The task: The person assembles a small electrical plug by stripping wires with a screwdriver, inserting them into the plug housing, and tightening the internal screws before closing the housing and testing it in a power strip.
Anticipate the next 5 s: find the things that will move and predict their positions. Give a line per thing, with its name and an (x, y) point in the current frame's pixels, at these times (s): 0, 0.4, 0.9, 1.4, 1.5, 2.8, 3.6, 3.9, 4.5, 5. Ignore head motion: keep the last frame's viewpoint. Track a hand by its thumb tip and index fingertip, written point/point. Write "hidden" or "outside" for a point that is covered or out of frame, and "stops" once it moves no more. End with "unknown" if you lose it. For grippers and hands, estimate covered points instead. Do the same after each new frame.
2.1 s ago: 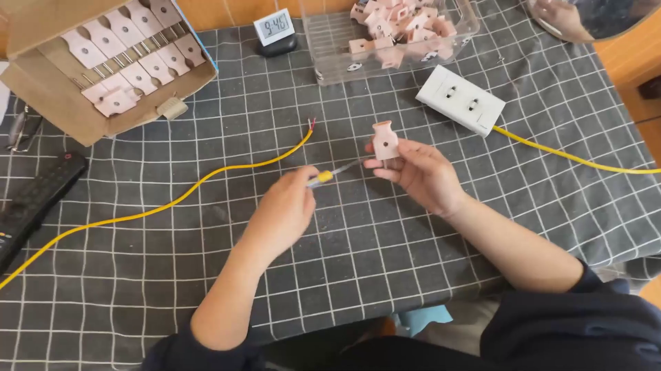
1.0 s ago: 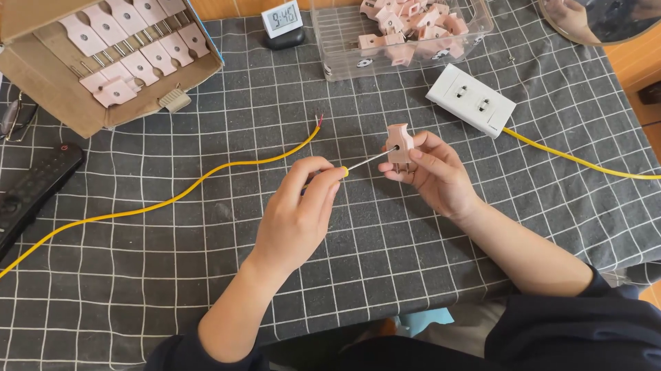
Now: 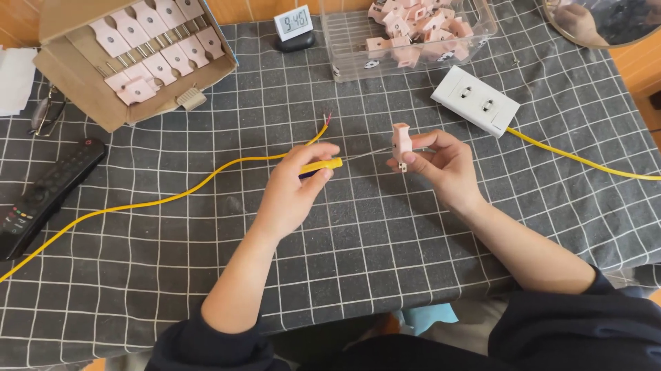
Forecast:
left hand: (328, 170)/(335, 147) (330, 167)/(333, 142) (330, 166)/(333, 141) (327, 163)/(338, 151) (319, 154)/(333, 161) (320, 152)/(330, 166) (334, 158)/(338, 152) (337, 168)/(342, 144) (330, 157)/(337, 153) (329, 158)/(333, 154)

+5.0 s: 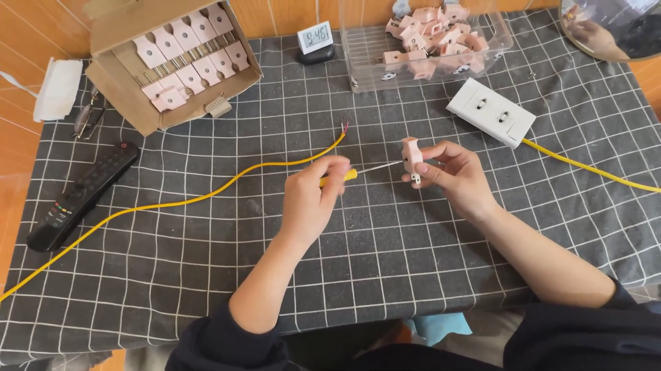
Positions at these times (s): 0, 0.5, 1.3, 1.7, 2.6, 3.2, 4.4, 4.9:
pink plug housing half: (409, 157) (409, 156) (413, 155) (413, 156) (416, 159) (423, 162) (467, 127) (445, 149)
pink plug housing half: (416, 156) (416, 154) (421, 153) (420, 154) (423, 157) (445, 161) (444, 151) (444, 151)
left hand: (344, 168)/(348, 164) (358, 176)/(356, 157) (356, 178)/(357, 163) (363, 182)/(361, 162) (345, 168)/(347, 163) stops
right hand: (417, 165)/(417, 158) (421, 158)/(418, 153) (426, 158)/(422, 157) (425, 158)/(423, 159) (421, 164)/(415, 139) (419, 168)/(419, 163) (477, 131)/(462, 117) (451, 159)/(449, 138)

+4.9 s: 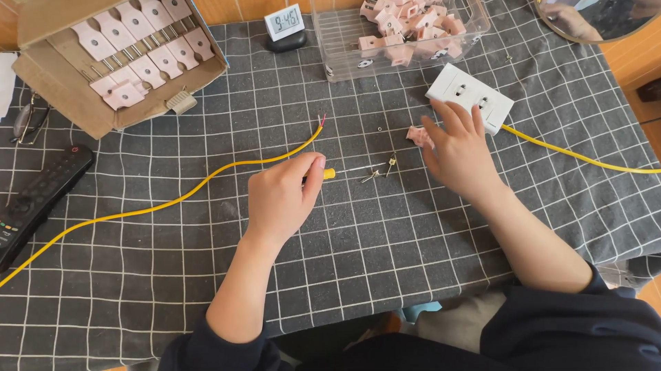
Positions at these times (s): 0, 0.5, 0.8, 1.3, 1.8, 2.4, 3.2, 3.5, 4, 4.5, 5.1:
yellow and blue screwdriver: (333, 173) (339, 173) (344, 170) (350, 172) (344, 172) (342, 174) (329, 170) (331, 170) (334, 170) (347, 165) (352, 167)
metal plug prong: (390, 166) (395, 163) (404, 158) (407, 162) (406, 160) (402, 158) (387, 169) stops
metal plug prong: (371, 176) (371, 176) (371, 176) (371, 176) (371, 176) (371, 176) (371, 176) (371, 176) (373, 178) (416, 145) (414, 150)
left hand: (323, 163)/(321, 163) (333, 168)/(332, 159) (332, 174)/(340, 167) (338, 178)/(350, 178) (334, 177)/(345, 157) (334, 171)/(336, 154) (309, 154)/(315, 165) (313, 154)/(319, 166) (314, 157)/(321, 166) (340, 171)/(345, 161) (341, 174)/(353, 172)
right hand: (428, 144)/(425, 123) (397, 159)/(392, 156) (411, 151)/(402, 154) (410, 157)/(402, 157) (407, 158)/(407, 156) (402, 161)/(404, 157) (393, 169)/(391, 165) (379, 181)/(372, 171) (383, 183)/(372, 173) (420, 145)/(410, 144) (415, 151)/(409, 148)

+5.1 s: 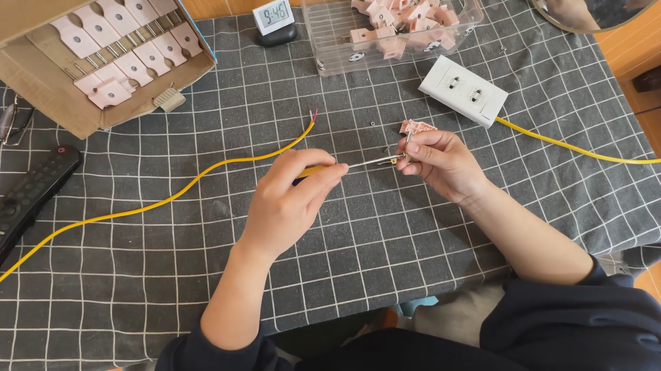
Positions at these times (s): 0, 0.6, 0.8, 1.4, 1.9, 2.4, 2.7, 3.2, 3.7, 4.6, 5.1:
yellow and blue screwdriver: (341, 168) (332, 168) (334, 172) (326, 172) (325, 171) (314, 169) stops
metal plug prong: (408, 147) (399, 150) (398, 151) (394, 153) (395, 149) (395, 150) (391, 154) (390, 178) (398, 167) (386, 180) (383, 176)
yellow cable with stripped end: (180, 195) (180, 195) (180, 195) (180, 195) (180, 195) (180, 195) (183, 198) (205, 248) (207, 238) (211, 247) (215, 258)
left hand: (333, 173)/(346, 171) (322, 166)/(326, 148) (331, 175)/(330, 147) (314, 160)/(322, 157) (316, 156)/(324, 164) (315, 169)/(307, 159) (304, 168)/(299, 163) (349, 195)/(367, 168) (357, 200)/(385, 189) (365, 212)/(383, 204) (305, 184)/(311, 161)
right hand: (410, 148)/(403, 144) (398, 152)/(397, 147) (400, 153)/(399, 148) (395, 156)/(395, 152) (397, 149)/(395, 147) (395, 149)/(393, 147) (390, 155)/(389, 155) (391, 178)/(388, 181) (401, 167)/(393, 168) (387, 177)/(384, 173) (382, 172)/(379, 172)

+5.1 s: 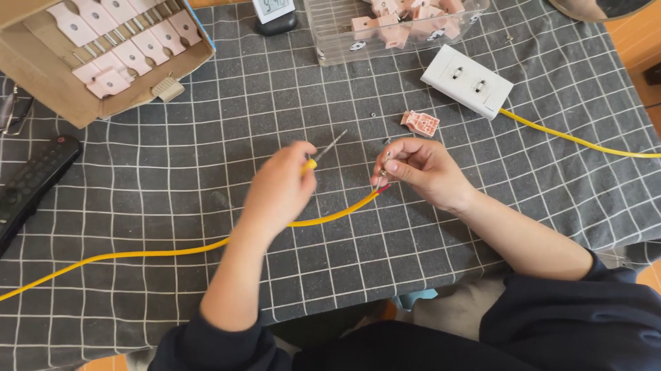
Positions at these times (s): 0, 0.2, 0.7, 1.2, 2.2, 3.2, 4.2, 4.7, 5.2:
yellow and blue screwdriver: (314, 162) (304, 147) (326, 178) (332, 175) (329, 173) (314, 213) (369, 234) (365, 226) (364, 222)
metal plug prong: (385, 156) (385, 156) (385, 156) (385, 156) (385, 156) (385, 156) (385, 161) (425, 123) (431, 124)
metal plug prong: (385, 166) (390, 156) (391, 156) (389, 157) (390, 156) (415, 137) (417, 114) (412, 115) (413, 119)
yellow cable with stripped end: (215, 245) (210, 241) (217, 240) (216, 237) (216, 241) (195, 264) (258, 270) (257, 262) (256, 256)
left hand: (307, 175)/(313, 152) (305, 162)/(295, 144) (322, 175)/(323, 178) (310, 176)/(327, 181) (330, 185)/(332, 168) (323, 221)/(324, 213) (374, 208)/(394, 185) (363, 201)/(383, 180) (357, 201)/(381, 181)
right hand: (385, 164)/(382, 163) (392, 154)/(389, 152) (393, 153)/(390, 151) (391, 154)/(391, 154) (393, 154)/(393, 155) (419, 135)/(411, 136) (387, 165)/(382, 160) (429, 122)/(421, 124) (436, 121)/(433, 123)

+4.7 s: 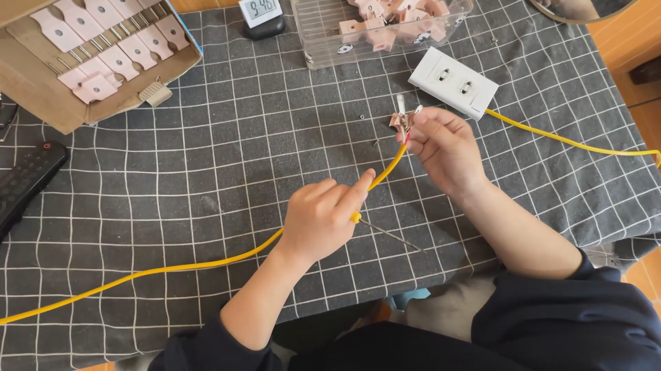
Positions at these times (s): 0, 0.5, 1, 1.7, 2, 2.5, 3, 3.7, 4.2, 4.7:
yellow and blue screwdriver: (357, 217) (357, 214) (356, 212) (354, 209) (354, 210) (355, 210) (354, 206) (350, 203) (314, 161) (322, 177)
metal plug prong: (414, 117) (421, 118) (419, 119) (416, 120) (419, 120) (422, 118) (420, 118) (412, 122) (396, 144) (395, 153)
metal plug prong: (402, 109) (403, 114) (403, 116) (397, 115) (400, 117) (399, 116) (398, 114) (391, 119) (381, 135) (379, 142)
yellow cable with stripped end: (251, 253) (252, 248) (252, 249) (250, 256) (251, 255) (252, 252) (252, 251) (239, 234) (206, 237) (213, 236)
left hand: (356, 195)/(375, 174) (350, 196)/(373, 174) (354, 199)/(374, 177) (354, 200)/(369, 175) (354, 202)/(368, 176) (351, 203)/(369, 177) (353, 201)/(368, 176) (354, 188)/(362, 173) (308, 173)/(308, 157) (312, 172)/(322, 171)
right hand: (419, 117)/(412, 119) (426, 116)/(423, 118) (423, 115)/(420, 116) (421, 121)/(418, 116) (421, 123)/(414, 119) (428, 116)/(418, 119) (422, 120)/(418, 120) (415, 128)/(411, 131) (400, 142)/(397, 145) (395, 154)/(394, 156)

